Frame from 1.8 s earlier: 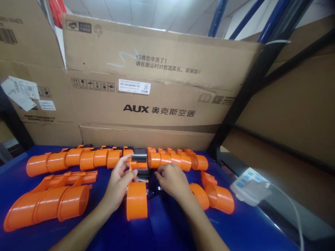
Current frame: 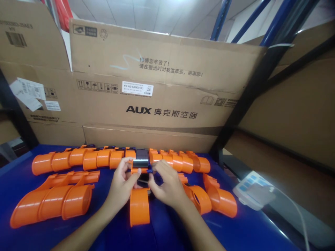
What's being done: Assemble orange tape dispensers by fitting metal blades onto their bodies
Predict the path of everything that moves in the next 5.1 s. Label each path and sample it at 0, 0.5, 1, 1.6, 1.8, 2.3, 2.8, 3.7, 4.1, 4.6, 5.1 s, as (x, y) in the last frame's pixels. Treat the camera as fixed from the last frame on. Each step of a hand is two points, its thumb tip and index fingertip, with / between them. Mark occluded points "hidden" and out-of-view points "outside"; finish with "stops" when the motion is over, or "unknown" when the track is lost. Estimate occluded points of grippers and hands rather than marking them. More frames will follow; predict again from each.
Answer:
orange tape dispenser body: (140, 201) (139, 201) (142, 211) (141, 209) (135, 196) (135, 194) (138, 200) (148, 191) (152, 187) (152, 181) (147, 175)
small blue plastic end cap: (150, 171) (148, 170) (151, 172) (144, 169) (129, 161) (123, 159) (129, 163) (133, 165) (135, 166) (137, 169) hidden
left hand: (141, 168)/(135, 159) (140, 168)/(134, 158) (147, 176)/(142, 158) (141, 167)/(144, 164) (130, 158)/(139, 164) (123, 155)/(132, 163) (127, 159)/(140, 162) unknown
right hand: (153, 173)/(153, 176) (151, 173)/(152, 177) (152, 167)/(153, 162) (148, 166)/(151, 170) (150, 165)/(152, 175) (140, 194)/(144, 196) (158, 167)/(162, 173) (153, 162)/(147, 158) (151, 167)/(149, 158) (151, 167)/(149, 159) (148, 174)/(151, 158)

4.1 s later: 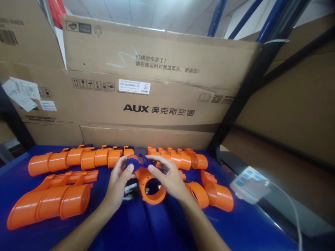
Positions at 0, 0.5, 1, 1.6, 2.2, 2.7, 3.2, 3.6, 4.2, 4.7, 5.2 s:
orange tape dispenser body: (150, 184) (150, 178) (145, 173) (136, 170) (150, 171) (132, 174) (93, 190) (90, 192) stops
orange tape dispenser body: (76, 197) (76, 197) (76, 197) (76, 197) (76, 197) (76, 197) (72, 199) (69, 201) (64, 203) (83, 186) (145, 186)
small blue plastic end cap: (133, 165) (135, 167) hidden hidden (152, 146) (147, 148) (112, 167) hidden hidden hidden hidden
translucent blue plastic cover: (148, 162) (149, 163) (152, 166) (147, 172) (160, 160) (147, 165) hidden hidden hidden hidden hidden
left hand: (134, 163)/(132, 157) (136, 167)/(134, 155) (134, 170)/(132, 152) (136, 168)/(129, 157) (144, 186)/(138, 155) (130, 186)/(136, 160) (89, 200)/(101, 175) (85, 204)/(99, 178) (57, 208)/(79, 182) (75, 198)/(96, 177) (142, 191)/(144, 157)
right hand: (149, 165)/(147, 156) (149, 165)/(147, 157) (146, 172)/(149, 156) (142, 180)/(147, 157) (161, 158)/(156, 160) (165, 157)/(149, 164) (170, 156)/(151, 161) (169, 157)/(152, 161) (170, 156)/(153, 161) (155, 159)/(148, 162) (159, 154)/(155, 158)

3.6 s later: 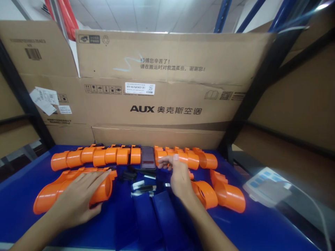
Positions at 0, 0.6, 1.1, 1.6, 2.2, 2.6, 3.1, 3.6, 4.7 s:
orange tape dispenser body: (84, 193) (80, 195) (96, 180) (151, 181) (140, 182) (141, 183) stops
metal blade: hidden hidden hidden hidden hidden hidden hidden (159, 168) (164, 157)
left hand: (97, 198)/(109, 174) (74, 200)/(92, 178) (89, 191)/(107, 172) (148, 186)/(150, 155) (141, 159)/(140, 150) (141, 160)/(140, 150) (142, 160)/(139, 149) (141, 159)/(139, 151) (142, 161)/(140, 152)
right hand: (175, 155)/(158, 159) (175, 154)/(159, 160) (161, 157)/(154, 160) (165, 152)/(162, 156) (168, 180)/(168, 181) (171, 189)/(167, 186) (169, 181)/(167, 179) (164, 167)/(165, 169) (162, 156)/(171, 164)

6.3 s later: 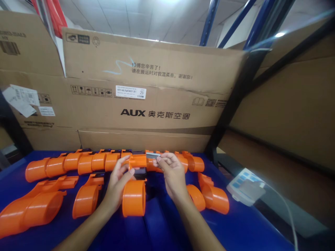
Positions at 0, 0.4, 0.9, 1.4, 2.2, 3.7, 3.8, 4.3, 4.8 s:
orange tape dispenser body: (135, 192) (134, 191) (129, 190) (135, 190) (123, 180) (140, 195) (140, 195) (136, 192) (135, 195)
metal blade: (153, 155) (152, 156) (152, 158) (146, 154) (128, 148) hidden hidden hidden hidden
left hand: (134, 168)/(129, 156) (133, 167)/(130, 157) (131, 165)/(131, 159) (133, 166)/(131, 157) (123, 157)/(122, 150) (140, 171)/(137, 157) (140, 171)/(138, 158) (137, 167)/(136, 158) unknown
right hand: (158, 157)/(163, 156) (158, 157)/(161, 157) (157, 157)/(159, 158) (154, 160)/(153, 155) (144, 176)/(142, 176) (151, 163)/(149, 159) (151, 163)/(149, 159) (153, 165)/(150, 157) (166, 194)/(158, 190)

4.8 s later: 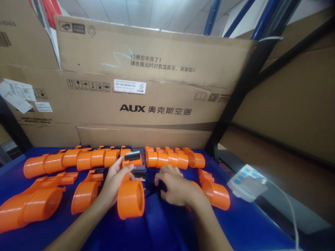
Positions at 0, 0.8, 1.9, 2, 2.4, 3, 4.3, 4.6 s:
orange tape dispenser body: (135, 191) (134, 197) (134, 196) (134, 196) (135, 197) (130, 210) hidden (136, 203)
black roller: (138, 156) (136, 160) (134, 159) (135, 159) (136, 160) (141, 165) hidden hidden
small blue plastic end cap: hidden (153, 163) (146, 166) (146, 166) (145, 167) (148, 170) hidden (127, 163)
right hand: (165, 190)/(157, 186) (154, 164)/(157, 166) (147, 168)/(148, 171) (146, 168)/(148, 172) (145, 168)/(147, 173) (150, 161)/(144, 153) (161, 191)/(153, 191) (162, 172)/(158, 172)

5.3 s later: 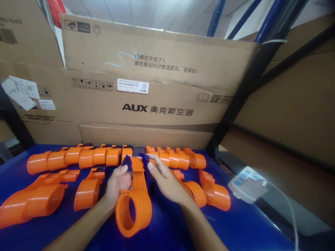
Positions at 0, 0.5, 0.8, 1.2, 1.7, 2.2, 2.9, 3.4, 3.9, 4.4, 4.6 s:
orange tape dispenser body: (135, 204) (150, 187) (149, 180) (148, 179) (134, 164) (132, 166) (132, 166) (148, 174) (131, 173) (52, 178) (56, 191)
small blue plastic end cap: (127, 164) (132, 163) (132, 163) (131, 164) hidden hidden hidden (157, 143) (144, 145) (81, 159) (85, 169)
translucent blue plastic cover: (147, 167) (148, 159) (147, 160) (145, 161) (147, 166) (146, 169) (146, 169) (157, 159) (144, 162) hidden hidden
left hand: (130, 164)/(140, 159) (135, 164)/(134, 156) (135, 164)/(131, 155) (134, 165)/(129, 154) (134, 164)/(128, 149) (134, 164)/(125, 153) (133, 164)/(126, 151) (151, 195)/(148, 161) (129, 184)/(135, 161) (52, 188)/(65, 166) (53, 200)/(71, 176)
right hand: (149, 162)/(144, 156) (152, 160)/(151, 156) (151, 162)/(150, 157) (150, 164)/(147, 158) (144, 176)/(147, 155) (142, 178)/(146, 156) (141, 178)/(145, 156) (164, 158)/(155, 157) (159, 159)/(146, 165) (168, 155)/(153, 163) (169, 155)/(154, 164)

